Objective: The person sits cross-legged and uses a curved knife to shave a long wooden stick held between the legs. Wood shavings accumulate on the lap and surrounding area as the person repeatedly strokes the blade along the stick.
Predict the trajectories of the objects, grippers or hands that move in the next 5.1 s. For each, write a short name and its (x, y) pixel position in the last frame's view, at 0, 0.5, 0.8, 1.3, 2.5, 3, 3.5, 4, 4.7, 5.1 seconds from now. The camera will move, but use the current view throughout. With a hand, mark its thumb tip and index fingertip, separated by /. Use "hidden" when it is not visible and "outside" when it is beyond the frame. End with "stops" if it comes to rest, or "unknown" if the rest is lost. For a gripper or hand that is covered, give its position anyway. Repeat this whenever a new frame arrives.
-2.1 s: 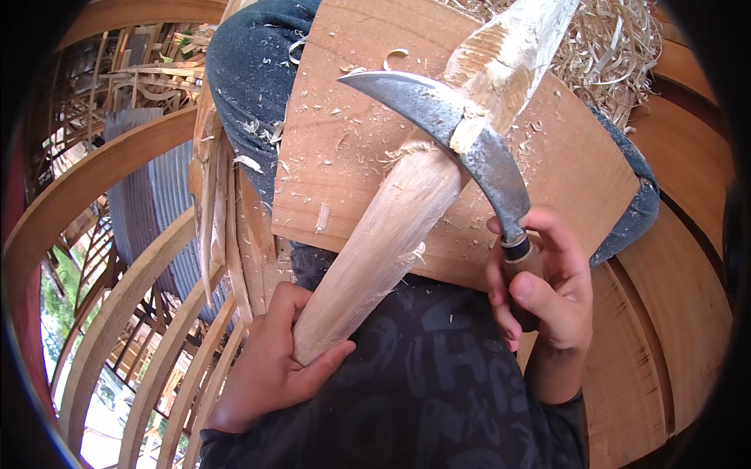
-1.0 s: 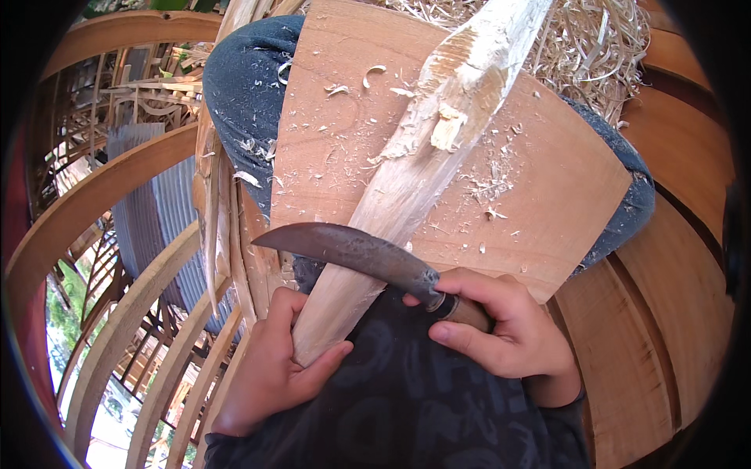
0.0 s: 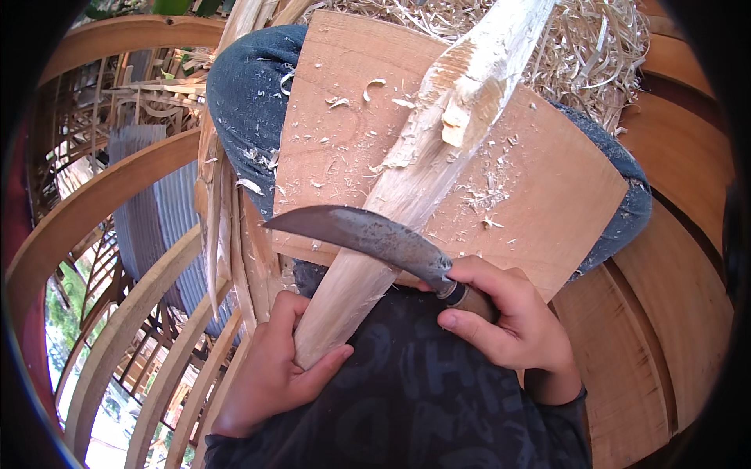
curved knife: (397, 244) (466, 155) (470, 149) (405, 222) (484, 145) (636, 110) (672, 125) (551, 152) (430, 211) (447, 193)
long wooden stick: (429, 164) (421, 164) (419, 163) (427, 158) (445, 153) (450, 143) (449, 141) (455, 129) (433, 117) (445, 112)
left hand: (352, 351)/(319, 311) (351, 351)/(318, 311) (351, 346)/(316, 308) (351, 346)/(317, 307) (356, 346)/(320, 307) (355, 346)/(320, 308) (352, 346)/(316, 309) (360, 357)/(329, 310) (348, 337)/(316, 286) (353, 339)/(315, 283)
right hand: (455, 296)/(455, 245) (466, 259)/(484, 213) (476, 272)/(475, 222) (471, 279)/(465, 232) (492, 264)/(488, 223) (602, 189)/(584, 158) (639, 197)/(628, 164) (522, 255)/(524, 236) (471, 303)/(452, 270) (489, 283)/(474, 250)

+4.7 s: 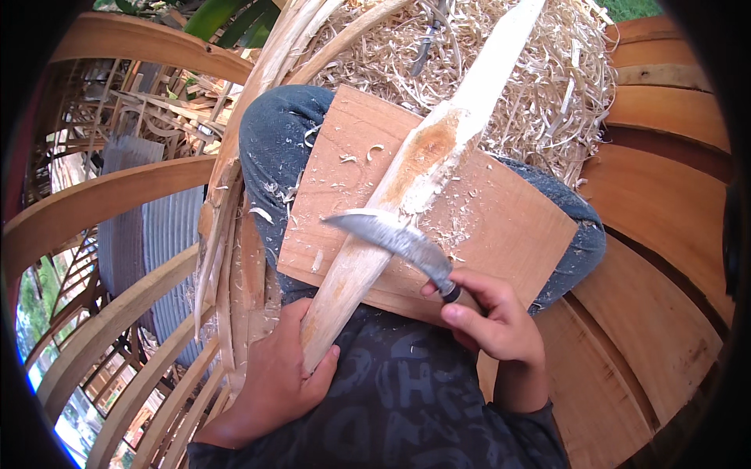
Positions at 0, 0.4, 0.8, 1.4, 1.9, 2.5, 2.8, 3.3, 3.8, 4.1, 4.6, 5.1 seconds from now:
curved knife: (411, 246) (425, 233) (426, 229) (433, 224) (426, 229) (426, 250) (372, 294) (424, 232) (410, 239) (439, 222) (435, 224) (445, 211)
long wooden stick: (418, 174) (427, 170) (429, 165) (424, 159) (434, 162) (437, 172) (431, 169) (432, 167) (432, 168) (435, 165) (436, 166) (436, 159)
right hand: (442, 319)/(427, 294) (457, 302)/(445, 278) (442, 304)/(440, 272) (422, 296)/(427, 287) (429, 301)/(424, 297) (419, 293)/(427, 279) (414, 331)/(412, 326) (417, 304)/(427, 294) (412, 314)/(419, 302) (438, 296)/(434, 292) (421, 300)/(425, 292) (436, 284)/(439, 277)

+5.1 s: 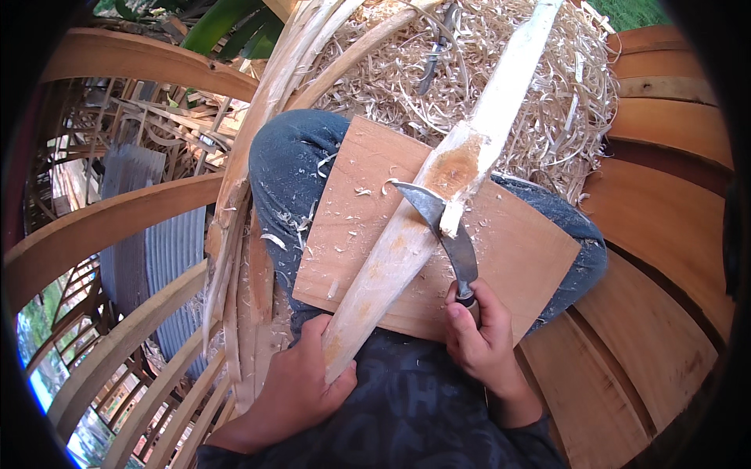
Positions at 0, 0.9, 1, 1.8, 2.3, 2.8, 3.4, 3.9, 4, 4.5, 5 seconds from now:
curved knife: (453, 238) (448, 236) (392, 295) (460, 225) (385, 308) (465, 222) (460, 223) (470, 221) (471, 221) (479, 215) (380, 298)
long wooden stick: (444, 185) (444, 188) (439, 194) (447, 178) (440, 196) (451, 181) (451, 182) (439, 205) (439, 206) (442, 201) (438, 199)
left hand: (352, 368)/(328, 322) (354, 367)/(330, 320) (354, 365)/(329, 318) (354, 369)/(328, 320) (354, 369)/(330, 320) (355, 368)/(333, 320) (356, 370)/(333, 319) (354, 364)/(332, 317) (355, 364)/(334, 318) (351, 365)/(331, 318) (341, 353)/(324, 310)
right hand: (445, 308)/(448, 301) (437, 310)/(440, 298) (432, 334)/(429, 332) (460, 303)/(450, 304) (426, 340)/(424, 340) (454, 288)/(457, 283) (448, 297)/(449, 293) (456, 294)/(457, 287) (453, 294)/(457, 288) (468, 290)/(466, 287) (421, 329)/(422, 319)

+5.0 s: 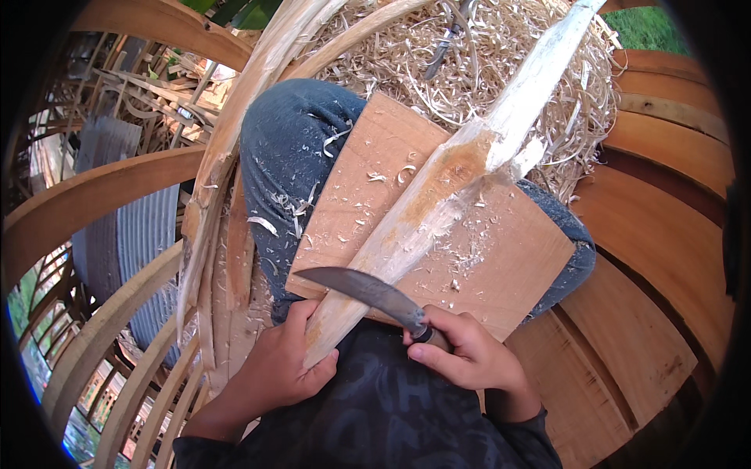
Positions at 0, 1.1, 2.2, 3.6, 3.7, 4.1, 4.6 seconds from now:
curved knife: (384, 297) (479, 219) (477, 220) (582, 202) (651, 230) (429, 255) (515, 218)
long wooden stick: (446, 190) (436, 197) (432, 199) (433, 198) (437, 199) (432, 194) (420, 188)
left hand: (335, 354)/(315, 305) (342, 354)/(314, 319) (347, 350)/(331, 325) (348, 351)/(332, 324) (347, 351)/(331, 323) (345, 351)/(333, 318) (345, 351)/(336, 326)
right hand: (429, 331)/(428, 320) (461, 304)/(448, 304) (464, 284)/(474, 267) (559, 267)/(545, 254) (615, 254)/(597, 244) (443, 333)/(448, 314) (489, 300)/(479, 285)

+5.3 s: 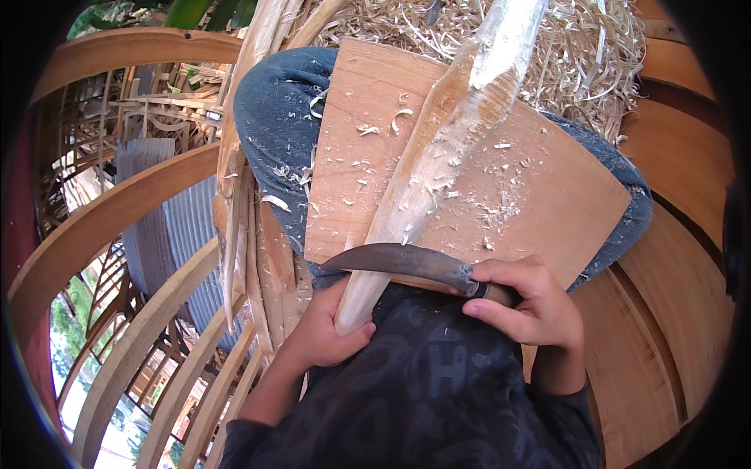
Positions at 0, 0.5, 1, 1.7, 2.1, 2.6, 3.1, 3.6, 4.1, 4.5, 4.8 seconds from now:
curved knife: (425, 263) (423, 260) (417, 273) (430, 239) (437, 230) (431, 232) (430, 235) (440, 213) (439, 209) (449, 205) (441, 208)
right hand: (469, 310)/(467, 282) (471, 308)/(468, 277) (468, 311)/(468, 280) (472, 308)/(470, 276) (476, 296)/(478, 262) (460, 288)/(474, 252) (465, 308)/(469, 270) (464, 295)/(473, 259) (455, 310)/(459, 273) (472, 289)/(475, 251) (468, 299)/(470, 253)

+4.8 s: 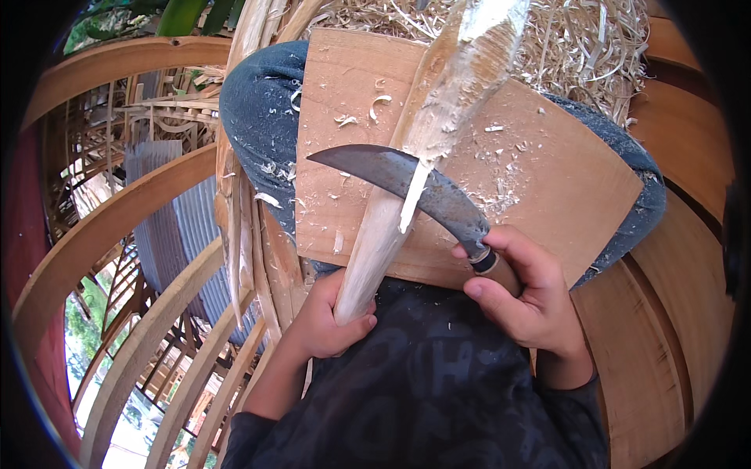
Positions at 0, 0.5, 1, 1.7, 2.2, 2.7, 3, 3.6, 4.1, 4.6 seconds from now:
curved knife: (438, 195) (437, 202) (447, 192) (448, 191) (446, 196) (456, 183) (448, 187) (447, 190) (411, 228) (405, 262)
long wooden stick: (429, 131) (433, 131) (434, 127) (438, 123) (439, 127) (441, 122) (438, 124) (441, 124) (437, 122) (441, 117)
right hand: (468, 289)/(469, 241) (456, 278)/(469, 235) (469, 289)/(471, 244) (469, 282)/(477, 234) (458, 274)/(475, 229) (462, 289)/(469, 242) (453, 272)/(476, 226) (454, 267)/(475, 227) (460, 297)/(460, 255) (466, 298)/(461, 262)

